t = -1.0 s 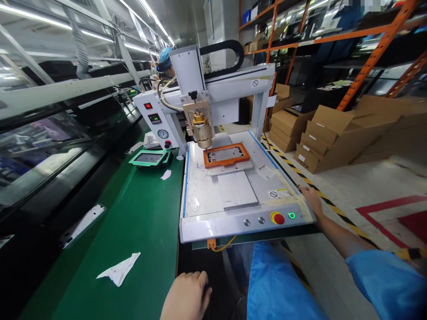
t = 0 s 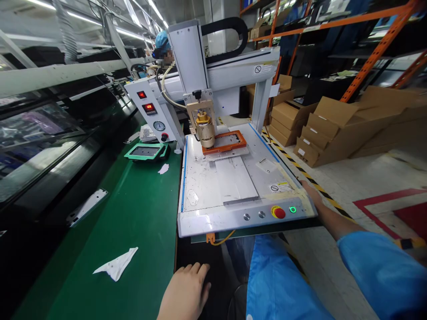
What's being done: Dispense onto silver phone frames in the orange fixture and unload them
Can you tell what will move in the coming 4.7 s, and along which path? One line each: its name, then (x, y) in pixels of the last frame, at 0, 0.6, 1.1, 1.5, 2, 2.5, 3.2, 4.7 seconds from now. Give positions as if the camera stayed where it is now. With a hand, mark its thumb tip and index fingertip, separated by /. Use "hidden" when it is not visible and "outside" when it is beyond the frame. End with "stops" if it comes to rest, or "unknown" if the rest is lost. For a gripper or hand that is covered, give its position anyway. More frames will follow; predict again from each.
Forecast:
right hand: (293, 188)/(299, 183) (293, 189)/(299, 183) (290, 188)/(298, 182) (292, 188)/(299, 183) (291, 189)/(298, 182) (292, 189)/(298, 183) (291, 189)/(298, 183) (300, 183)/(302, 181)

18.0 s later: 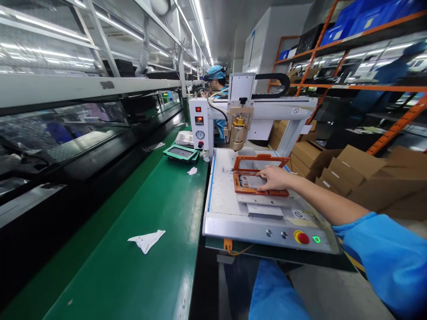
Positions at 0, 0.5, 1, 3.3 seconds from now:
silver phone frame: (255, 181) (227, 220) (88, 232) (88, 232)
right hand: (256, 190)/(264, 182) (226, 235)/(230, 220) outside/(173, 278) (177, 294)/(177, 267)

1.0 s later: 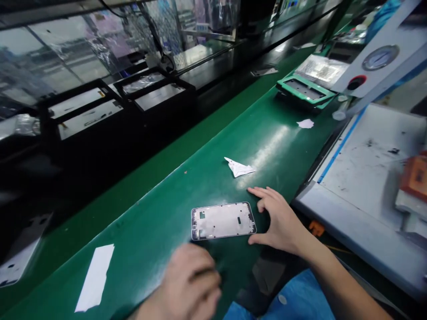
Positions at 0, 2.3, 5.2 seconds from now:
silver phone frame: (21, 249) (13, 231) outside
left hand: (212, 283)/(219, 270) (93, 216)/(48, 202) unknown
right hand: (248, 242)/(260, 215) (252, 224)/(260, 207) outside

